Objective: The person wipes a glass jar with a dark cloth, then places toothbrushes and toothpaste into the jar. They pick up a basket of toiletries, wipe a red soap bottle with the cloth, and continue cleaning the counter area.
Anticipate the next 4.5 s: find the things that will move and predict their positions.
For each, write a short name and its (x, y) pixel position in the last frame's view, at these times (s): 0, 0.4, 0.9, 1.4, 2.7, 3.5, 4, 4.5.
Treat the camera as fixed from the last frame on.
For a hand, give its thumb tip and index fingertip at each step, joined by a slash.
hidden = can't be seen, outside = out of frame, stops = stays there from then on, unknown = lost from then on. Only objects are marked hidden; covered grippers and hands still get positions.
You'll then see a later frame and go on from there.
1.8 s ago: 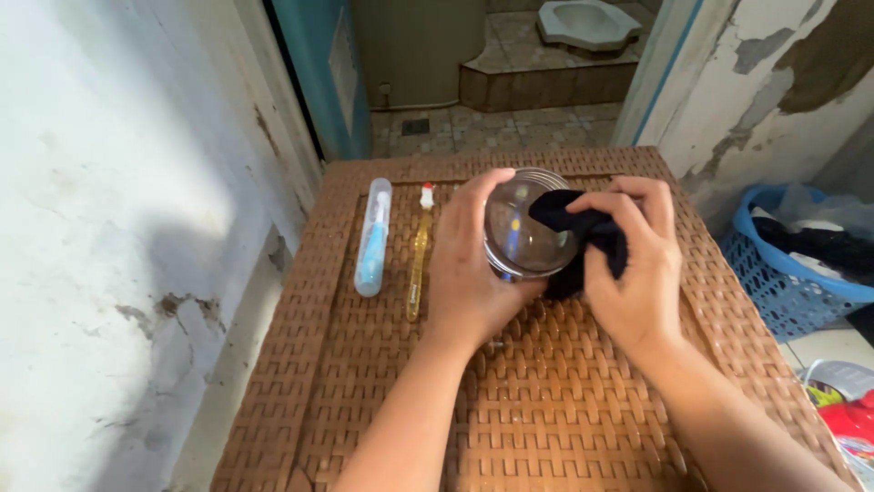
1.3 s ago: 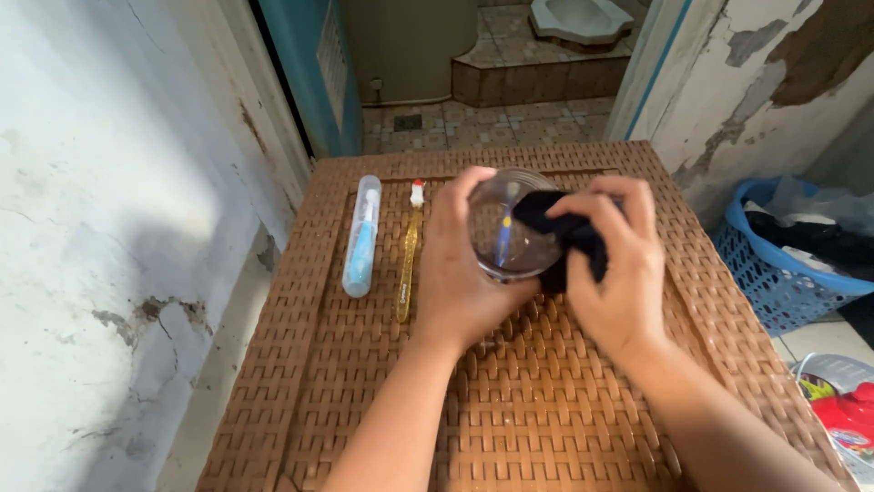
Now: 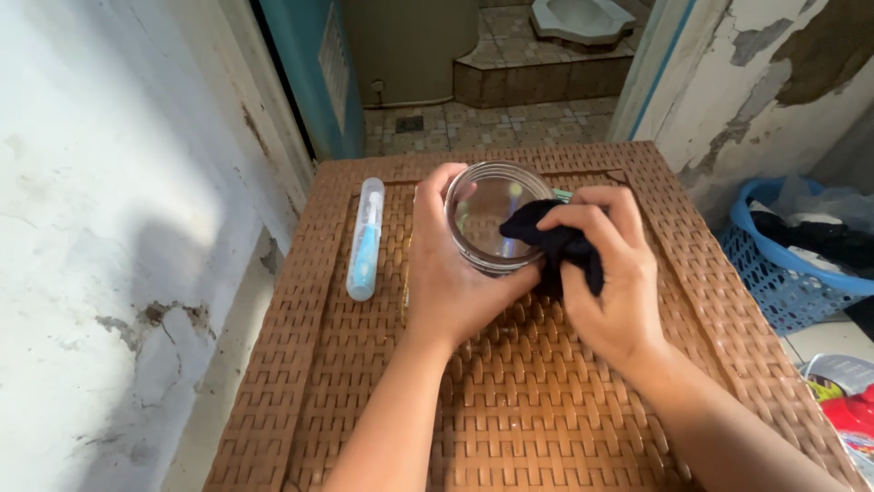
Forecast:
clear glass jar: (497, 219) (514, 225) (526, 233) (508, 224) (537, 238) (525, 227) (527, 229) (513, 219)
dark cloth: (560, 243) (568, 248) (587, 228) (570, 243) (588, 228) (578, 237) (577, 233) (567, 242)
left hand: (537, 265)/(460, 171) (556, 289)/(487, 166) (577, 306)/(498, 184) (557, 283)/(484, 173) (572, 299)/(525, 183) (562, 286)/(502, 171) (572, 287)/(515, 173) (551, 276)/(490, 167)
right hand: (582, 264)/(557, 227) (586, 266)/(566, 229) (607, 245)/(583, 206) (592, 254)/(571, 221) (589, 213)/(597, 197) (580, 221)/(586, 205) (583, 218)/(588, 206) (573, 227)/(580, 214)

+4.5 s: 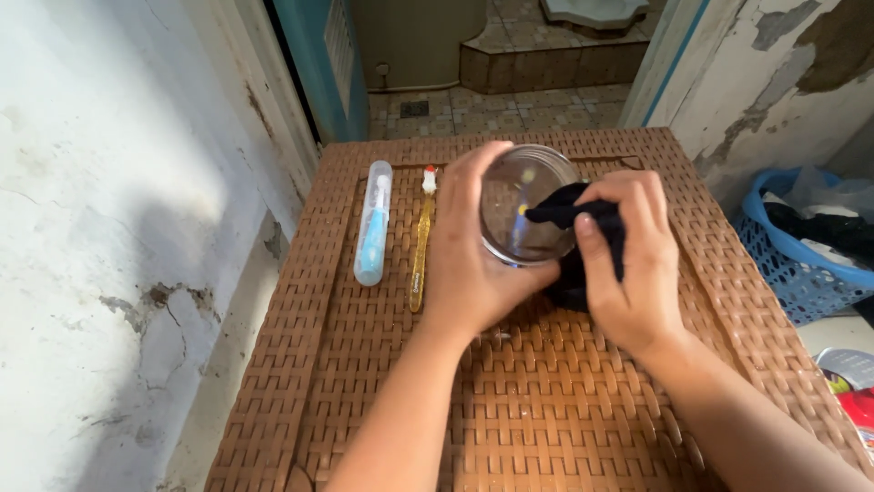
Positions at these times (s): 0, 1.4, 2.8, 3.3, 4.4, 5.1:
clear glass jar: (529, 206) (546, 224) (509, 193) (502, 195) (504, 194) (491, 194)
dark cloth: (583, 231) (594, 218) (560, 229) (546, 234) (560, 232) (550, 233)
left hand: (566, 266)/(507, 152) (574, 284)/(538, 165) (563, 236)/(480, 144) (548, 232)/(467, 141) (560, 233)/(467, 141) (556, 225)/(453, 144)
right hand: (590, 215)/(597, 203) (595, 206)/(600, 197) (576, 222)/(580, 204) (558, 232)/(560, 212) (575, 226)/(576, 204) (562, 229)/(564, 209)

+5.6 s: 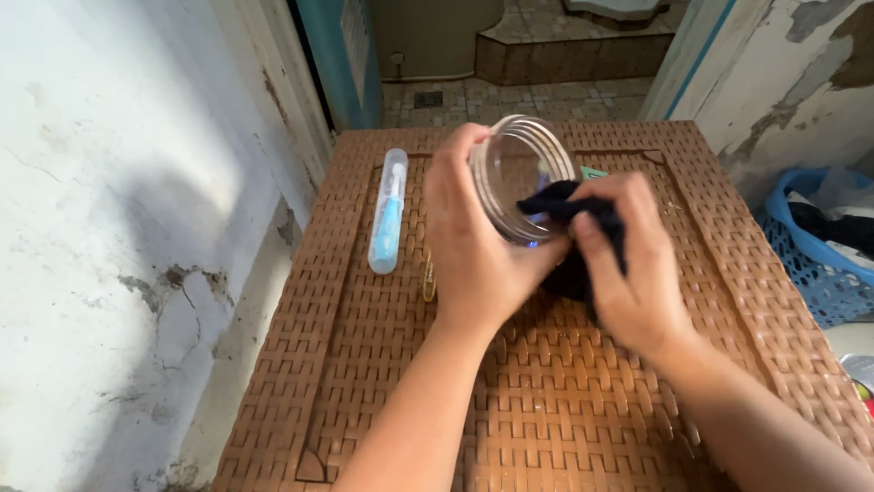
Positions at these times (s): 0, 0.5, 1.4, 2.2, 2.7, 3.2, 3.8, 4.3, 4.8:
clear glass jar: (520, 183) (535, 187) (528, 185) (542, 195) (525, 191) (531, 187) (554, 225) (508, 191) (535, 190)
dark cloth: (578, 225) (594, 228) (583, 225) (602, 223) (595, 228) (597, 230) (620, 222) (583, 219) (608, 207)
left hand: (576, 220)/(489, 128) (578, 239)/(506, 136) (575, 226)/(510, 121) (584, 247)/(516, 133) (578, 243)/(503, 136) (578, 236)/(492, 126) (602, 232)/(534, 177) (510, 178)/(507, 164) (547, 193)/(488, 166)
right hand: (586, 215)/(583, 198) (602, 207)/(600, 187) (585, 216)/(580, 197) (616, 202)/(606, 185) (609, 210)/(599, 195) (616, 203)/(607, 184) (650, 203)/(625, 175) (595, 225)/(594, 188) (629, 213)/(641, 175)

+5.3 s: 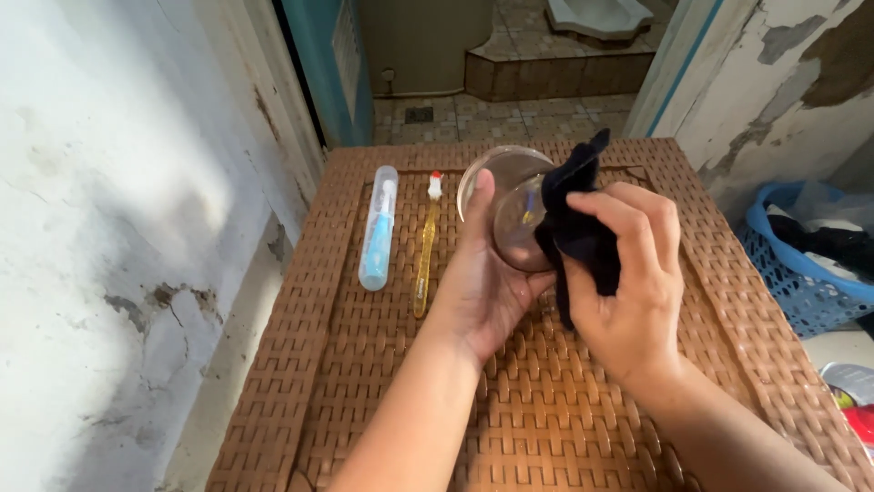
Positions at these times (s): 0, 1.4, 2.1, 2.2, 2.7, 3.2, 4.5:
dark cloth: (580, 228) (549, 248) (559, 241) (534, 254) (548, 257) (578, 239) (585, 229)
left hand: (478, 185)/(539, 192) (469, 178)/(526, 193) (473, 183)/(531, 200) (470, 184)/(528, 201) stops
right hand: (571, 246)/(580, 200) (565, 275)/(542, 236) (560, 257)/(554, 225) (551, 282)/(535, 246) (564, 278)/(551, 245) (576, 246)/(576, 214) (570, 235)/(580, 191)

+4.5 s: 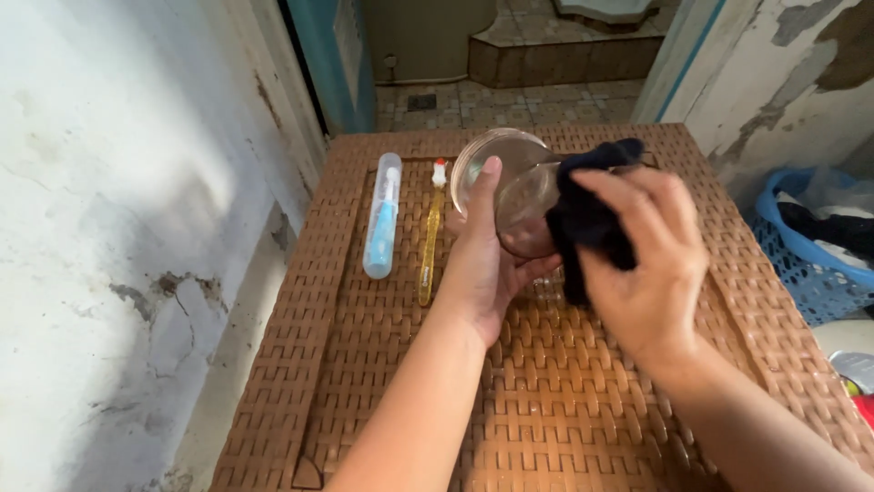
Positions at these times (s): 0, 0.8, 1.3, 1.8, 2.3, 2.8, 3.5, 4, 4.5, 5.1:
dark cloth: (589, 215) (573, 233) (539, 247) (526, 254) (541, 251) (581, 234) (524, 250) (567, 246) (575, 237) (513, 255)
left hand: (487, 172)/(527, 191) (477, 176)/(515, 185) (470, 179)/(504, 187) (468, 180)/(529, 192) (460, 179)/(527, 184) (489, 183)/(546, 187) (471, 185)/(536, 189) (470, 181)/(533, 181) (475, 180)/(529, 183) (467, 186)/(524, 189)
right hand: (574, 221)/(584, 176) (565, 257)/(572, 215) (542, 275)/(536, 226) (543, 287)/(527, 242) (557, 282)/(545, 236) (572, 249)/(572, 208) (543, 281)/(526, 246) (568, 248)/(566, 210) (563, 249)/(569, 206) (532, 292)/(512, 248)

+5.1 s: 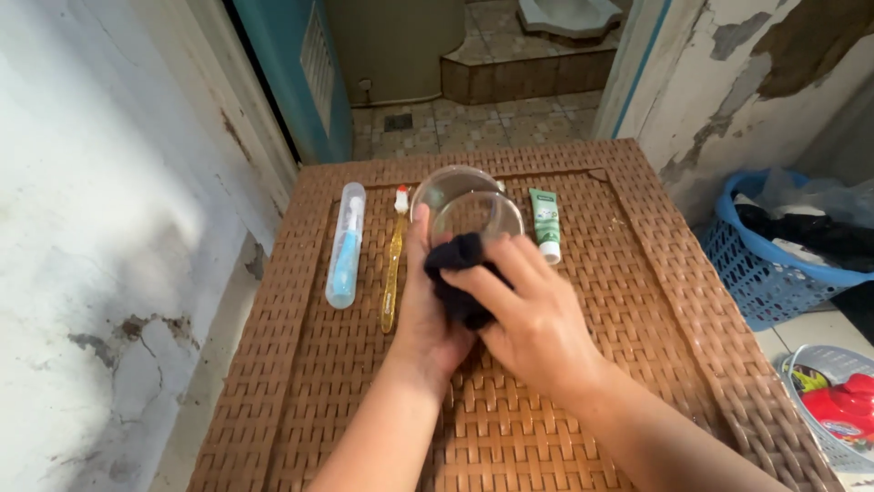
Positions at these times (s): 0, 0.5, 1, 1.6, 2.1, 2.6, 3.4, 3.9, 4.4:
clear glass jar: (467, 219) (460, 217) (460, 216) (465, 215) (466, 211) (465, 206) (481, 222) (501, 234) (490, 232)
dark cloth: (462, 277) (472, 267) (507, 255) (470, 266) (467, 270) (514, 255) (631, 309) stops
green toothpaste tube: (546, 224) (546, 224) (546, 224) (546, 224) (546, 224) (546, 218) (546, 213) (588, 119) (498, 188)
left hand: (411, 213)/(473, 210) (398, 216)/(469, 207) (416, 208)/(475, 199) (414, 218)/(487, 210) (413, 214)/(483, 212) (420, 203)/(479, 189) (515, 267)/(438, 183) (521, 286)/(456, 190) (518, 278)/(459, 189)
right hand: (485, 311)/(459, 271) (498, 297)/(472, 263) (509, 264)/(506, 230) (491, 289)/(474, 258) (490, 292)/(468, 263) (526, 265)/(518, 229) (539, 233)/(568, 186) (601, 152)/(606, 107) (485, 217)/(488, 156)

